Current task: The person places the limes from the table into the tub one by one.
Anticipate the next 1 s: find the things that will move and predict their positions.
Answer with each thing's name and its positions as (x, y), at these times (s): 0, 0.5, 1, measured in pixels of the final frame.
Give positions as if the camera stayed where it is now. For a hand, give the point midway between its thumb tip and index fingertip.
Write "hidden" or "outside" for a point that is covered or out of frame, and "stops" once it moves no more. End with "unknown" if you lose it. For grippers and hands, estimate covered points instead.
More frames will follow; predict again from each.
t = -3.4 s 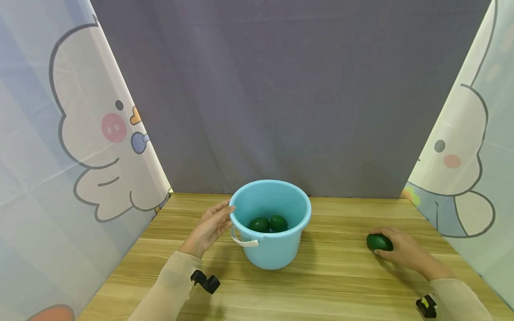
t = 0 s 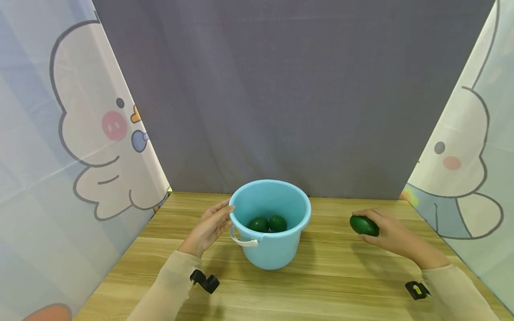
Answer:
dark green lime: (365, 226) (359, 224) (355, 220)
right hand: (361, 231) (356, 228) (352, 224)

